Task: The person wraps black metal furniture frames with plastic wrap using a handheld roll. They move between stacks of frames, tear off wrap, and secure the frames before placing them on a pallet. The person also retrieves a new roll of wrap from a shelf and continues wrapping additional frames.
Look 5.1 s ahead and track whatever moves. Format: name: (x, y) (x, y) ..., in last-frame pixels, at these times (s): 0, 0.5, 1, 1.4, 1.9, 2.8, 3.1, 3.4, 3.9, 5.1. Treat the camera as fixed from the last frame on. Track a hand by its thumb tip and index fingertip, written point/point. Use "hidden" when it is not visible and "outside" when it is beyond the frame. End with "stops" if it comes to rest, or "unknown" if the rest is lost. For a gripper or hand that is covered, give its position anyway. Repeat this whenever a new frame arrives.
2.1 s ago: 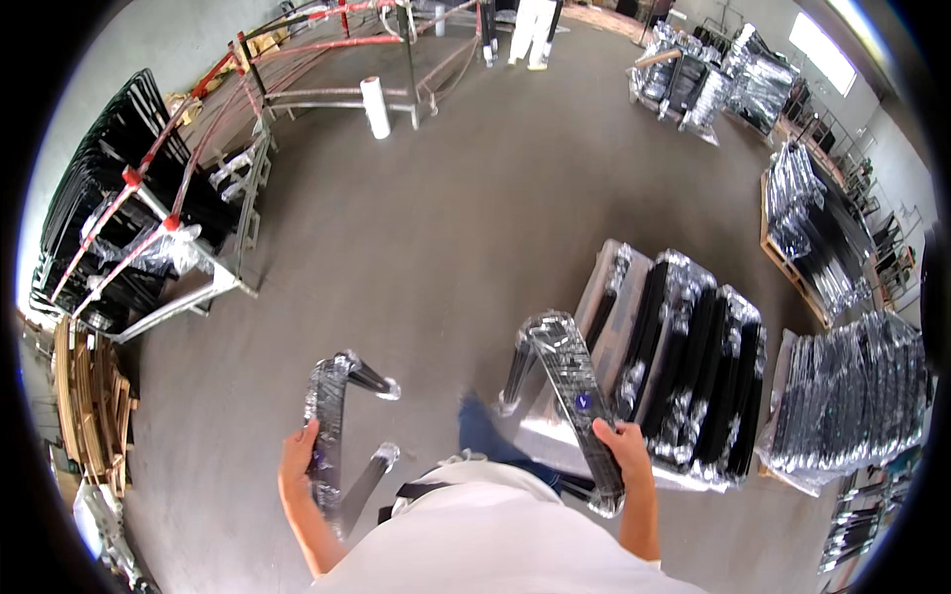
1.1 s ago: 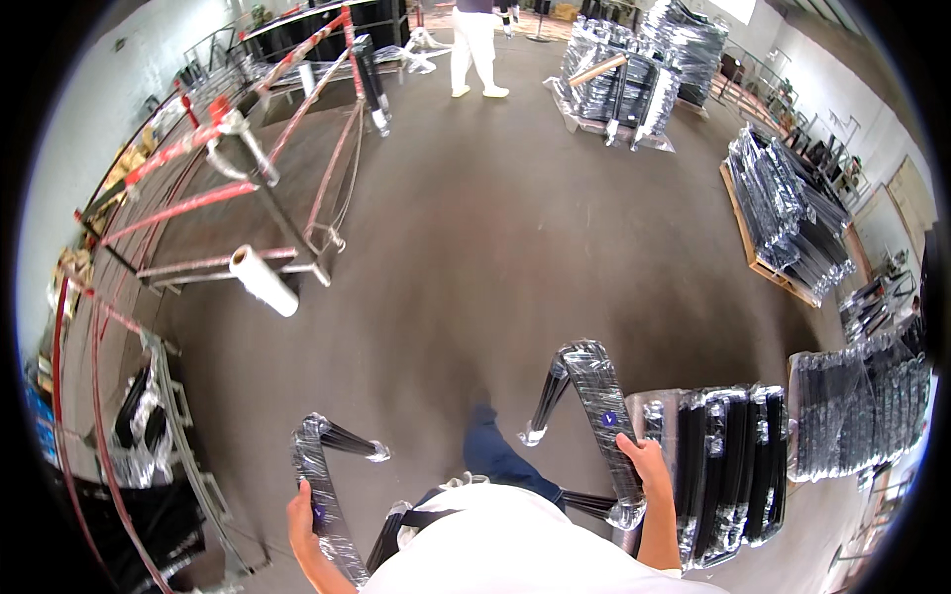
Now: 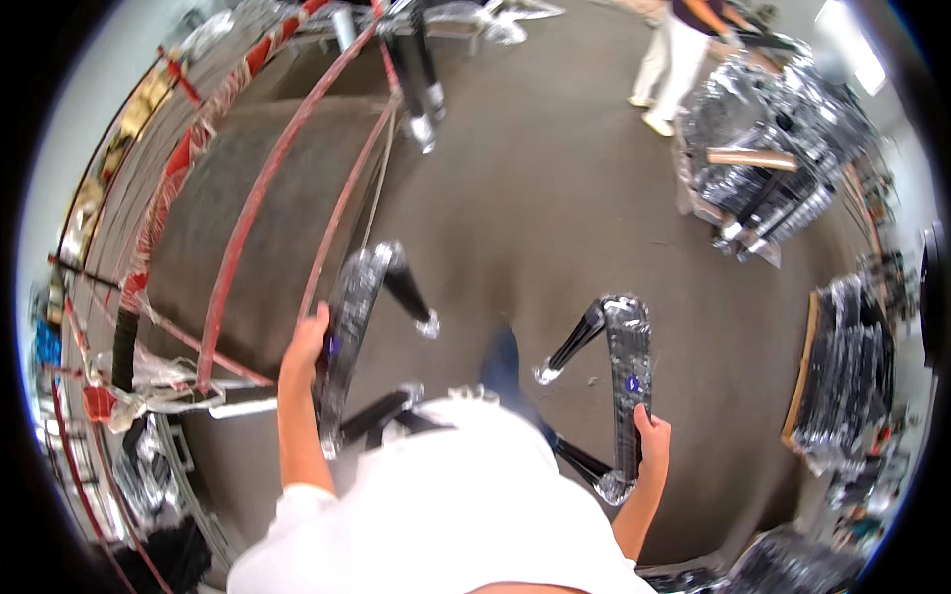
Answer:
wrapped bundle of black U-shaped frames: (348, 339) (395, 195) (417, 119) (424, 105) (418, 92) (380, 61) (387, 78) stops
wrapped bundle of black U-shaped frames: (629, 379) (637, 197) (583, 79) (536, 46) (485, 33) (424, 33) (433, 18) (619, 71) stops
left hand: (325, 304)/(341, 326) (417, 105)/(418, 123) (442, 37)/(439, 47) (446, 29)/(444, 37) (435, 22)/(433, 31) (405, 31)/(400, 22) (431, 26)/(431, 21) (580, 62)/(588, 62) (716, 139)/(720, 144) (796, 173)/(792, 163)
right hand: (639, 406)/(629, 422) (661, 184)/(648, 207) (589, 67)/(587, 77) (539, 38)/(539, 46) (480, 32)/(484, 43) (412, 47)/(415, 55) (463, 61)/(460, 64) (610, 124)/(607, 126) (701, 159)/(696, 158) (814, 194)/(812, 197)

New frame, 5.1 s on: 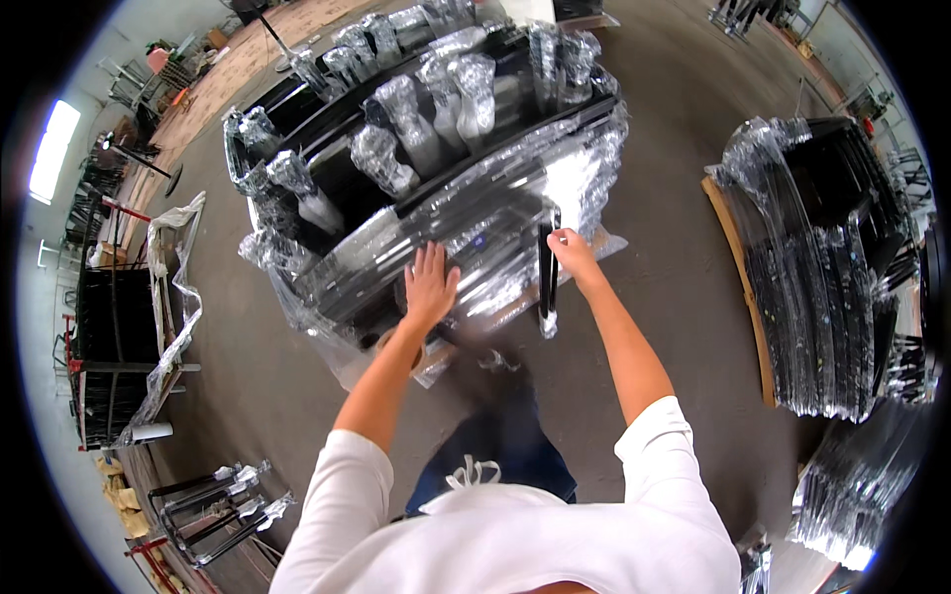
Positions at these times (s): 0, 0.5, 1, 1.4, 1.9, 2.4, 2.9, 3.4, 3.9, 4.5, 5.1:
wrapped bundle of black U-shaped frames: (498, 267) (522, 303) (539, 361) (527, 352) (538, 365) (528, 357) (525, 365) (539, 373) (525, 360) (514, 364) (524, 358)
left hand: (457, 271)/(437, 245) (494, 341)/(478, 306) (468, 354)/(470, 368) (457, 330)/(458, 341) (442, 339)/(445, 347) (446, 343)/(445, 347) (439, 360)/(446, 355) (453, 382)/(460, 383) (443, 380)/(454, 379) (451, 357)/(453, 364) (489, 342)/(488, 355)
right hand: (546, 236)/(548, 234) (544, 249)/(550, 254) (578, 292)/(584, 298) (553, 271)/(561, 277) (581, 281)/(580, 292) (582, 279)/(577, 285) (589, 278)/(581, 282) (587, 290)/(588, 299) (570, 283)/(567, 287) (559, 298)/(563, 302) (558, 299)/(566, 305)

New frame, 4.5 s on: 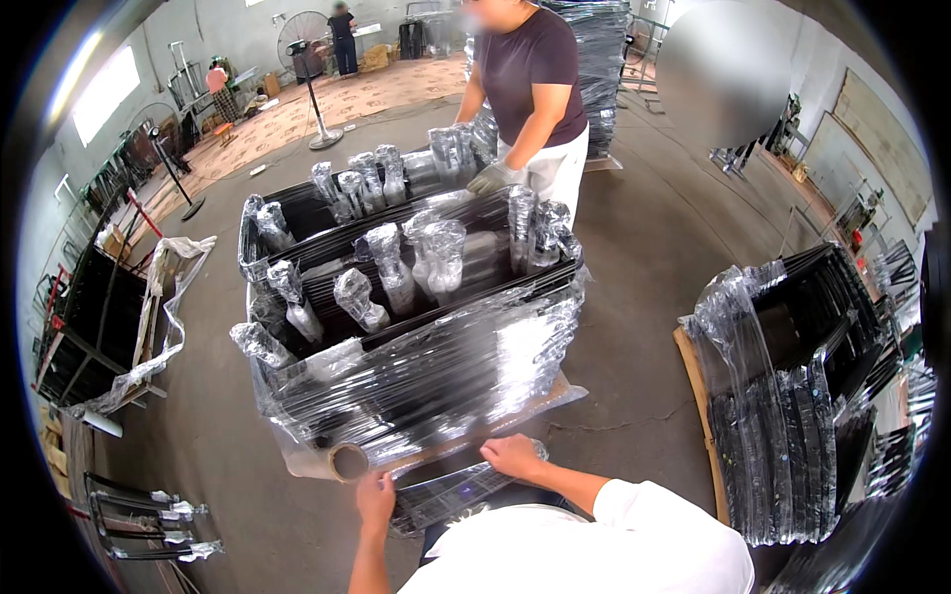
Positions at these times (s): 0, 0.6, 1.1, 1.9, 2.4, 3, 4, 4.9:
wrapped bundle of black U-shaped frames: (453, 490) (462, 486) (462, 487) (463, 489) (473, 504) (523, 593) outside outside
left hand: (387, 474)/(388, 480) (420, 470)/(418, 480) (420, 471)/(418, 480) (423, 476)/(419, 479) (395, 499)/(398, 500) (436, 545)/(440, 555) outside outside
right hand: (489, 446)/(494, 449) (487, 446)/(495, 452) (489, 447)/(497, 453) (491, 450)/(493, 454) (519, 454)/(521, 463) (530, 499)/(536, 508) (578, 593)/(577, 583) (737, 490)/(730, 469)

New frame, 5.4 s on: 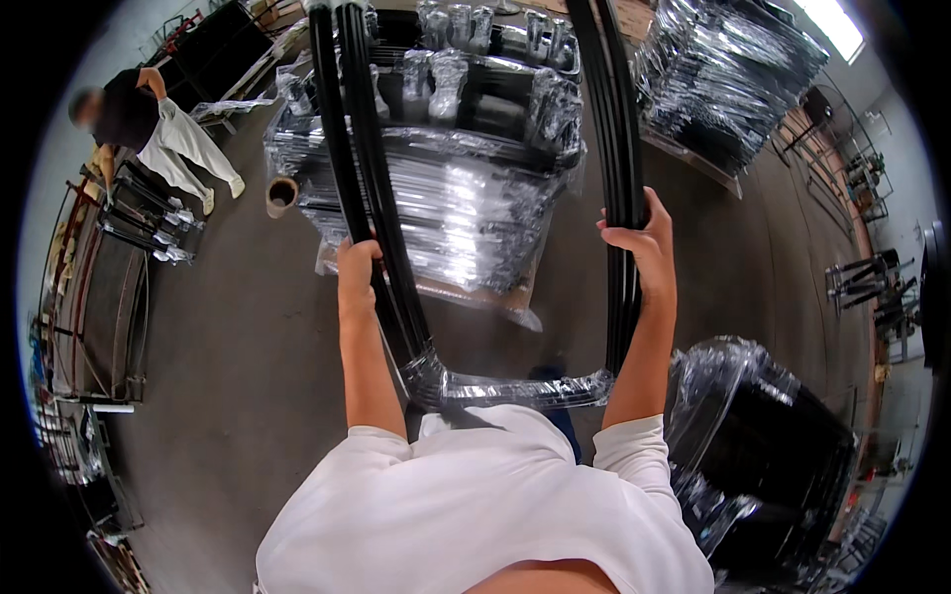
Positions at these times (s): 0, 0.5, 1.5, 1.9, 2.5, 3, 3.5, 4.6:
wrapped bundle of black U-shaped frames: (505, 391) (641, 288) (626, 163) (615, 133) (607, 129) (605, 129) (588, 132) (582, 124)
left hand: (377, 247)/(380, 234) (494, 211)/(490, 210) (500, 170)/(498, 178) (465, 139)/(471, 149) (464, 137)/(466, 146) (474, 140)/(474, 145) (449, 139)/(449, 145) (492, 143)/(481, 147)
right hand: (612, 228)/(621, 198) (645, 138)/(636, 122) (548, 77)/(536, 77) (508, 67)/(500, 69) (500, 66)/(491, 69) (499, 68)/(489, 71) (485, 73)/(475, 77) (424, 98)/(414, 70)

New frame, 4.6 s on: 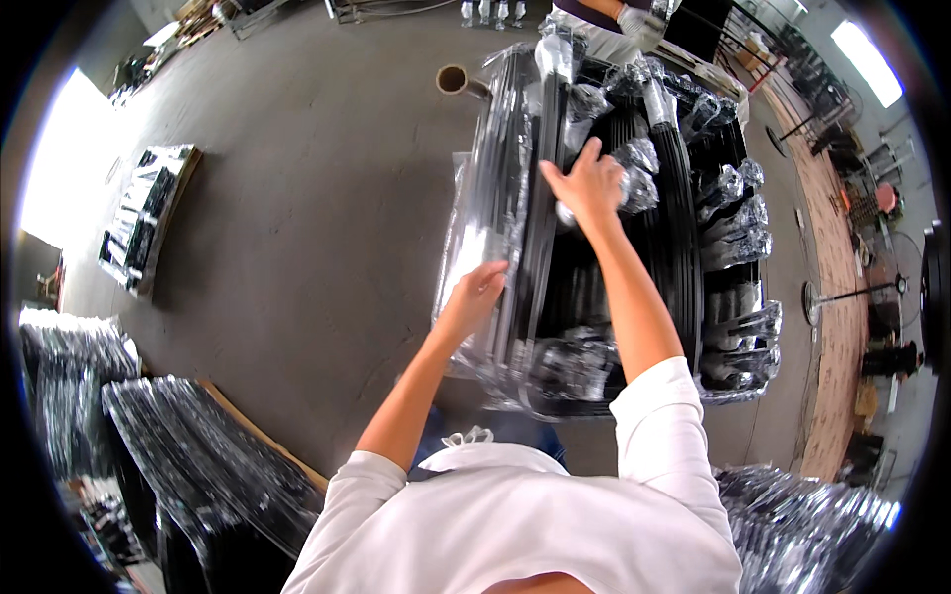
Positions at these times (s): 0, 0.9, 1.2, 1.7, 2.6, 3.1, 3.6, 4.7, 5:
wrapped bundle of black U-shaped frames: (572, 404) (543, 218) (547, 189) (555, 225) (548, 408) (581, 413) (581, 410) (598, 401) (581, 405)
left hand: (501, 274)/(503, 263) (555, 63)/(552, 77) (552, 76)/(548, 86) (536, 100)/(513, 69) (545, 267)/(536, 260) (528, 258)/(517, 254) (533, 267)/(521, 258) (531, 415)/(539, 394) (464, 387)/(479, 374)
right hand: (553, 172)/(600, 151) (539, 161)/(566, 157) (537, 171)/(564, 164) (521, 161)/(555, 154) (585, 412)/(588, 412) (568, 420)/(564, 407) (591, 436)/(585, 432) (688, 334)/(705, 328) (576, 386)/(585, 371)

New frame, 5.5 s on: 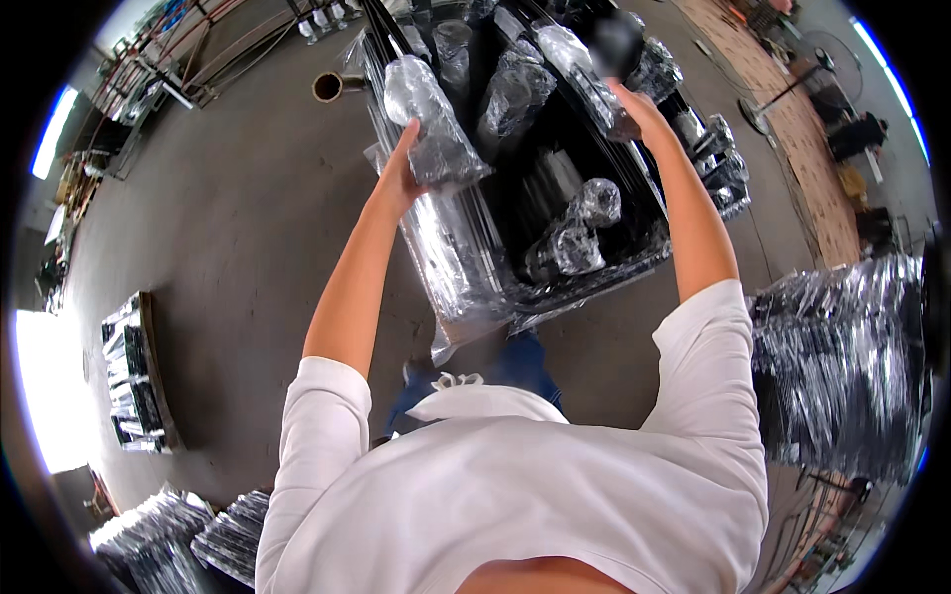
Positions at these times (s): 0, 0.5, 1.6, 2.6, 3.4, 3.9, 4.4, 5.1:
wrapped bundle of black U-shaped frames: (498, 82) (642, 104) (568, 140) (538, 173) (490, 146) (523, 110) (523, 132) (488, 144)
left hand: (411, 124)/(429, 136) (506, 154)/(499, 163) (480, 247)/(465, 239) (450, 244)/(462, 256) (454, 224)/(466, 237) (479, 206)/(489, 222) (452, 238)/(456, 250) (444, 262)/(442, 266)
right hand: (609, 80)/(615, 100) (661, 112)/(674, 133) (614, 191)/(611, 193) (605, 189)/(601, 188) (622, 153)/(623, 156) (631, 152)/(632, 158) (606, 186)/(607, 168) (611, 194)/(606, 180)

